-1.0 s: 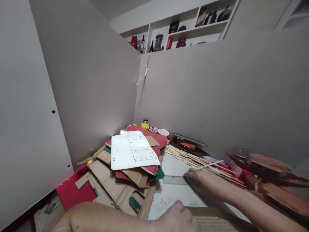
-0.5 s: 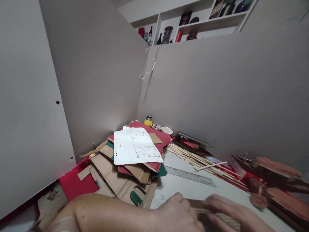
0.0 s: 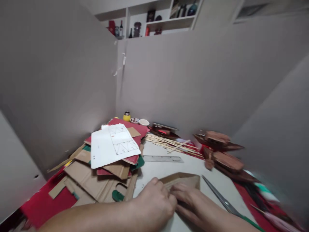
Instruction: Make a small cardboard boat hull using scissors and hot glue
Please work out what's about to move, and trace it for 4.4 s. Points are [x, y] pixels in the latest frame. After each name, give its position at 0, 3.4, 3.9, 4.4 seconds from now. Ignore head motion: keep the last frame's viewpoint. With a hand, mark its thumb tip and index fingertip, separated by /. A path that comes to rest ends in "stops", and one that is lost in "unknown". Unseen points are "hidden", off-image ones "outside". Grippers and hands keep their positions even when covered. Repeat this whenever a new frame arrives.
left hand: [167, 210]/[166, 203] [138, 118]/[136, 115] unknown

